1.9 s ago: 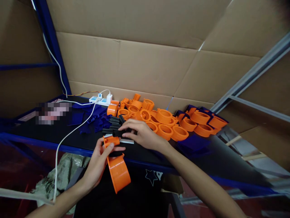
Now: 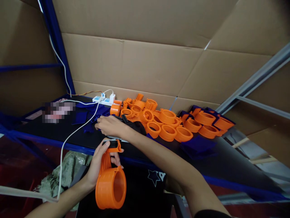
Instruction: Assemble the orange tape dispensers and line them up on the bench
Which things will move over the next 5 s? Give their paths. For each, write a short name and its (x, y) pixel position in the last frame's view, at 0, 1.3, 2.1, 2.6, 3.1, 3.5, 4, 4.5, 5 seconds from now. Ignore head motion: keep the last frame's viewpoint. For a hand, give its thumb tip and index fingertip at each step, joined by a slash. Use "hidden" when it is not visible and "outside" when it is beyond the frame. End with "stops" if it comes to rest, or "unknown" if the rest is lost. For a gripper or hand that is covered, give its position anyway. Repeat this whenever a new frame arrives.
orange tape dispenser body: (111, 177) (112, 176) (111, 181) (111, 183) (110, 181) (109, 182) (113, 184) (115, 182) (116, 185)
small blue side cap: hidden (123, 141) (124, 147) (125, 150) (123, 150) (122, 149) (123, 155) (124, 156) (124, 161)
black roller: (113, 144) hidden (119, 147) (119, 148) (117, 147) (114, 147) (114, 150) (114, 151) (114, 155)
left hand: (111, 141)/(115, 146) (112, 140)/(116, 143) (117, 142)/(120, 148) (117, 144)/(120, 148) (117, 144)/(118, 146) (119, 151)/(117, 147) (121, 152)/(120, 148) (122, 155)/(119, 150) (122, 157)/(119, 151)
right hand: (102, 127)/(99, 128) (126, 146)/(124, 141) (122, 157)/(123, 142) (122, 160)/(123, 145) (122, 159)/(122, 146) (123, 157)/(121, 143) (128, 158)/(122, 150) (129, 157)/(123, 150) (130, 161)/(124, 154)

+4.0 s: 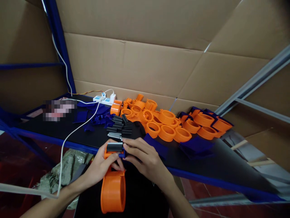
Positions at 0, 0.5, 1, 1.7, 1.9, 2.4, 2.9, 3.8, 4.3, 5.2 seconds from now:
orange tape dispenser body: (113, 181) (116, 179) (117, 181) (116, 186) (125, 188) (113, 174) (119, 165) (130, 157) (124, 149) (131, 153)
large blue plastic cover: (157, 146) (157, 146) (157, 146) (157, 146) (157, 146) (151, 143) (149, 145) (156, 149) (140, 141) (137, 145)
small blue side cap: (123, 153) (124, 154) (124, 158) (127, 157) (132, 152) (117, 144) (116, 148) (114, 154) (116, 158) (115, 155)
black roller: (115, 148) (115, 149) (115, 152) (117, 152) (122, 150) (110, 140) hidden hidden hidden hidden
serrated metal blade: (115, 143) (115, 144) (116, 147) (118, 146) (121, 144) hidden hidden (108, 144) (107, 152) (108, 148)
left hand: (122, 150)/(120, 146) (123, 153)/(119, 148) (123, 155)/(120, 149) (116, 164)/(123, 146) (111, 152)/(125, 147) (105, 138)/(116, 141) (110, 135)/(122, 136) (115, 150)/(114, 139) (122, 158)/(112, 140) (122, 152)/(117, 135)
right hand: (128, 156)/(123, 147) (129, 155)/(123, 148) (130, 159)/(125, 152) (129, 161)/(127, 149) (132, 162)/(129, 147) (154, 150)/(151, 142) (154, 137)/(146, 130) (154, 140)/(156, 126) (152, 137)/(158, 137) (143, 135)/(148, 138)

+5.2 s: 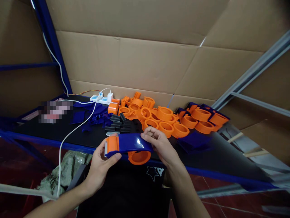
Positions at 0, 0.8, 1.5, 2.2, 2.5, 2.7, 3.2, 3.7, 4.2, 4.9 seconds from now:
orange tape dispenser body: (129, 151) (122, 161) (127, 157) (184, 110) (182, 113) (180, 115) (179, 116) stops
orange tape dispenser body: (164, 114) (164, 114) (164, 114) (164, 114) (164, 114) (164, 114) (164, 114) (164, 114) (165, 113) (119, 171)
large blue plastic cover: (135, 143) (135, 157) (137, 152) (182, 101) hidden hidden hidden hidden hidden (174, 109)
small blue side cap: (113, 154) (113, 176) (113, 158) hidden hidden hidden hidden hidden hidden hidden
serrated metal blade: (106, 148) (102, 163) (106, 150) hidden hidden hidden hidden hidden hidden hidden
left hand: (120, 151)/(115, 135) (123, 174)/(116, 144) (121, 157)/(118, 138) (125, 155)/(136, 158) (129, 160)/(139, 165) (130, 162)/(139, 167) (134, 169)/(142, 172) (135, 171)/(142, 173) (135, 172)/(142, 175) (116, 144)/(123, 138)
right hand: (141, 133)/(146, 136) (130, 173)/(125, 146) (135, 164)/(127, 144) (186, 105)/(189, 103) unknown

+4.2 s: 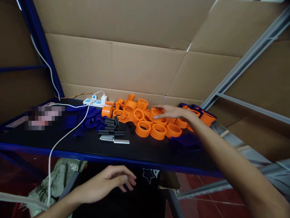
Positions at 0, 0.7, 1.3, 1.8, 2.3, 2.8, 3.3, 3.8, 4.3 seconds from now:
orange tape dispenser body: (157, 115) (110, 177) (107, 181) (106, 181) (111, 177) (111, 178) (109, 179) (106, 179) (110, 172)
serrated metal blade: hidden (123, 142) (123, 142) (120, 143) (122, 140) (119, 143) (113, 143) (109, 142) (105, 139)
left hand: (129, 177)/(137, 179) (109, 148)/(117, 141) (113, 150)/(120, 146) (114, 149)/(120, 147) (115, 148)/(118, 146) (116, 149)/(119, 146) (114, 147)/(119, 146) (111, 146)/(115, 143) (108, 143)/(110, 140)
right hand: (155, 115)/(152, 108) (135, 194)/(127, 165) (130, 149)/(125, 141) (125, 143)/(126, 145) (128, 142)/(129, 142) (126, 143)/(128, 143) (119, 135)/(116, 134) (108, 132)/(106, 131) (114, 129)/(111, 126)

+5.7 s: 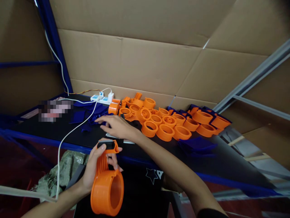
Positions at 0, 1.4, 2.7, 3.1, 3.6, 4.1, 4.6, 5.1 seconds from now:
orange tape dispenser body: (107, 180) (111, 178) (117, 184) (120, 170) (124, 184) (114, 184) (119, 188) (121, 186)
large blue plastic cover: hidden hidden hidden hidden hidden hidden (181, 145) (173, 141)
stack of blue plastic covers: (197, 147) (197, 147) (197, 147) (197, 147) (197, 147) (197, 147) (188, 152) (177, 147)
small blue side cap: hidden (125, 145) (124, 146) (123, 147) (108, 153) (117, 150) (125, 153) (125, 151)
black roller: (107, 145) (115, 143) (116, 145) (115, 146) hidden hidden hidden hidden
serrated metal blade: hidden (112, 139) (115, 140) (119, 140) (124, 140) hidden hidden hidden
left hand: (107, 142)/(115, 146) (114, 141)/(117, 141) (113, 151)/(120, 142) (113, 156)/(117, 138) (107, 150)/(124, 141) (119, 147)/(133, 147) (124, 152)/(138, 156) (124, 151)/(135, 156)
right hand: (102, 126)/(95, 123) (125, 150)/(122, 138) (126, 153)/(123, 146) (125, 181)/(125, 167) (131, 177)/(132, 173) (196, 157)/(193, 141) (189, 159)/(184, 148) (180, 154)/(173, 145)

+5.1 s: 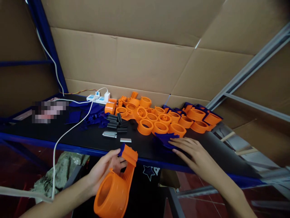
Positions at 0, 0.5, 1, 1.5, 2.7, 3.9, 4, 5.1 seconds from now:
orange tape dispenser body: (117, 183) (118, 183) (131, 174) (131, 172) (125, 154) (125, 158) (124, 158) (117, 172)
large blue plastic cover: (168, 138) (173, 134) (139, 156) (146, 154) (152, 157) (134, 149) (133, 149) (134, 172)
small blue side cap: (121, 150) (120, 148) (116, 154) (115, 154) (114, 158) (111, 160) (110, 159) (112, 191)
serrated metal blade: hidden hidden hidden hidden (104, 151) (104, 151) (102, 150) (103, 172)
left hand: (120, 150)/(131, 154) (120, 148)/(131, 152) (118, 156)/(117, 141) (116, 156)/(115, 142) (116, 159)/(109, 138) (119, 160)/(110, 138) (118, 160)/(109, 138) (122, 193)/(117, 154)
right hand: (174, 150)/(168, 142) (178, 141)/(176, 137) (134, 163)/(131, 139) (142, 158)/(139, 139) (152, 141)/(150, 129) (139, 139)/(147, 141) (139, 140)/(147, 142) (132, 185)/(128, 158)

